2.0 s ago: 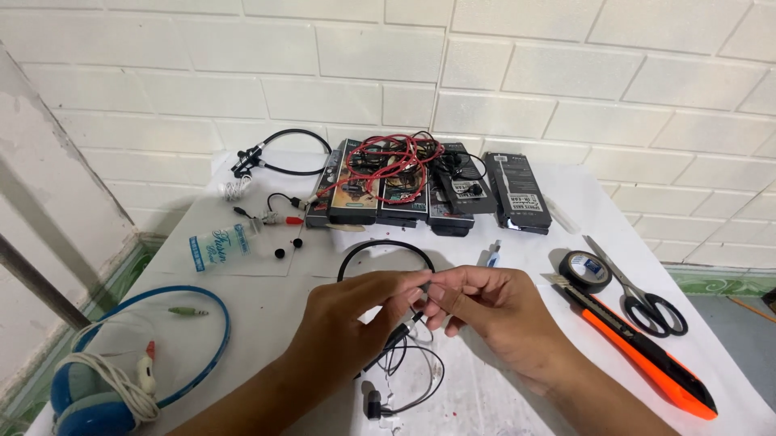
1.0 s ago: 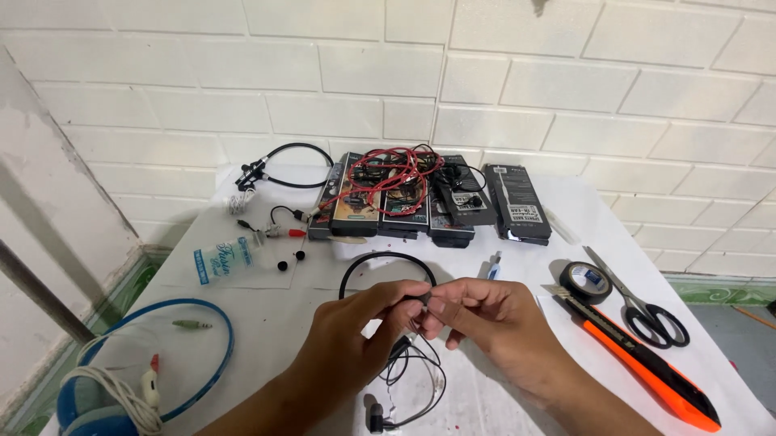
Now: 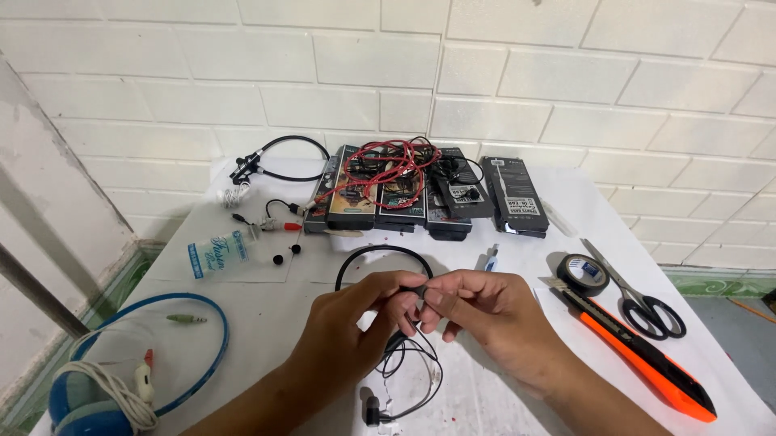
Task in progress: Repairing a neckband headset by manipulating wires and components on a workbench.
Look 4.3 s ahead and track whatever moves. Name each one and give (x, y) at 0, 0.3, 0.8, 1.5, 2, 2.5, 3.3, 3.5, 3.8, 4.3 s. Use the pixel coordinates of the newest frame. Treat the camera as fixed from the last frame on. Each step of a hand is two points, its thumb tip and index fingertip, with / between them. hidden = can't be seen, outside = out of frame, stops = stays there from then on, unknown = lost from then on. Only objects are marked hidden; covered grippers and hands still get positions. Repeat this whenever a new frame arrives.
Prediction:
left hand: (403, 299)/(422, 283) (403, 298)/(421, 283) (406, 299)/(426, 283) (406, 300)/(419, 280) (401, 299)/(419, 279) (415, 303)/(417, 283) (414, 303)/(425, 287) (412, 304)/(424, 287) (412, 306)/(425, 288) (415, 313)/(419, 291)
right hand: (430, 294)/(414, 298) (428, 295)/(417, 305) (426, 299)/(416, 305) (435, 293)/(430, 276) (430, 300)/(422, 280) (434, 295)/(426, 277) (430, 300)/(417, 269) (430, 301)/(423, 271) (428, 300)/(429, 274) (427, 301)/(427, 279)

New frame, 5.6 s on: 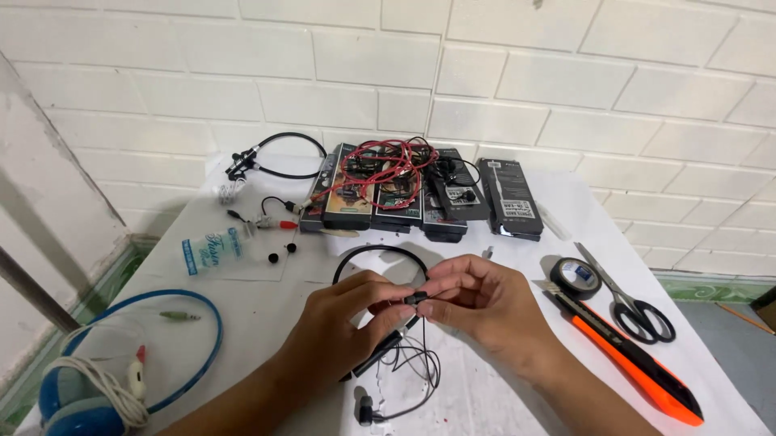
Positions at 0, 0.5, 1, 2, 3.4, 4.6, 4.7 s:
light blue pen: (486, 254) (486, 254) (486, 254) (486, 254) (473, 290) (471, 305) (478, 269)
left hand: (411, 313)/(409, 292) (401, 306)/(402, 300) (402, 307)/(398, 297) (400, 321)/(406, 286) (377, 292)/(383, 269) (409, 309)/(426, 286) (408, 303)/(421, 280)
right hand: (422, 312)/(428, 280) (415, 312)/(435, 303) (419, 316)/(441, 306) (405, 330)/(416, 303) (498, 262)/(501, 252) (460, 286)/(475, 293) (482, 293)/(482, 290)

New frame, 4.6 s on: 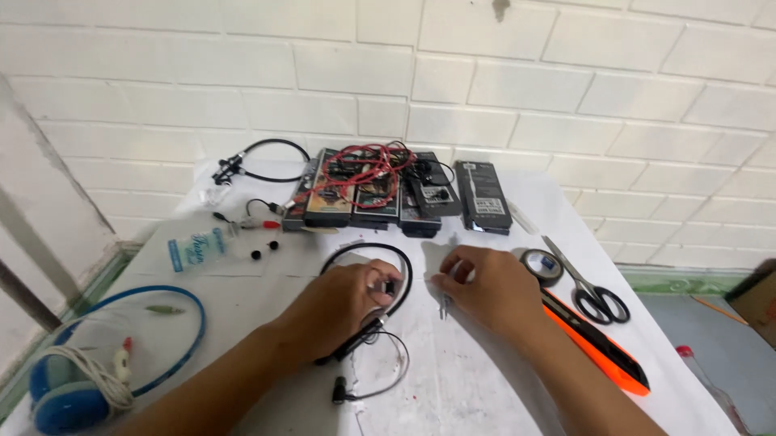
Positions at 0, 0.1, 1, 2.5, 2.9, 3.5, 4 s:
light blue pen: (443, 294) (450, 261) (450, 247) (440, 257) (446, 271) (454, 263) hidden
left hand: (386, 300)/(403, 279) (385, 294)/(397, 273) (380, 280)/(393, 270) (380, 295)/(382, 283) (378, 287)/(381, 274) (376, 276)/(383, 263) (376, 272)/(383, 261)
right hand: (433, 278)/(448, 284) (453, 284)/(454, 282) (427, 250)/(436, 242) (413, 273)/(416, 259) (408, 269)/(425, 286) (419, 246)/(433, 272) (431, 250)/(433, 262)

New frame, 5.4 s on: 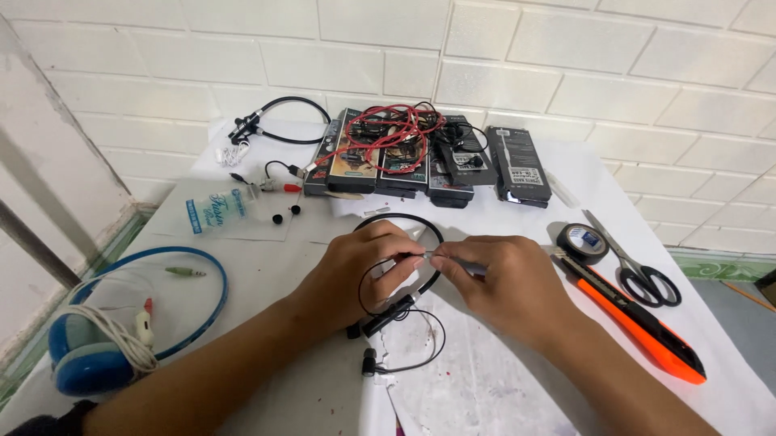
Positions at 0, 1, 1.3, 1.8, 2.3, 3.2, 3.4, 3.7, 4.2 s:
left hand: (413, 255)/(418, 247) (418, 255)/(423, 250) (417, 253)/(424, 252) (414, 246)/(423, 240) (416, 248)/(427, 239) (411, 240)/(423, 232) stops

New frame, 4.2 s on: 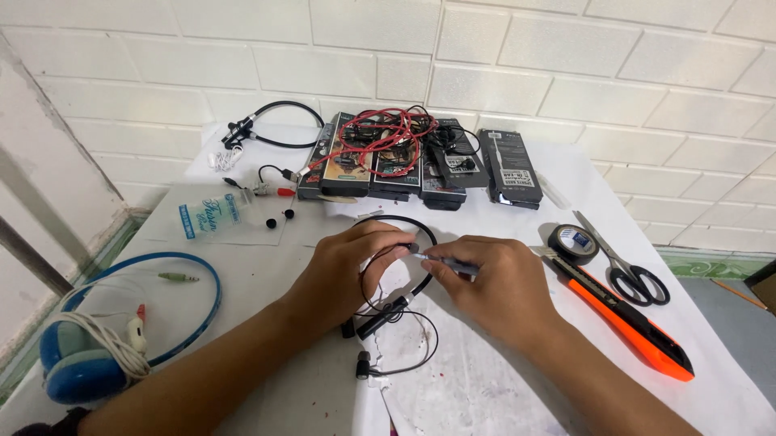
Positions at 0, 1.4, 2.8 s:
light blue pen: (461, 266) (479, 252) (456, 262)
left hand: (403, 244)/(414, 236) (363, 395)/(367, 351) (397, 262)/(409, 239)
right hand: (435, 261)/(430, 254) (452, 251)/(456, 253) (425, 260)/(422, 253)

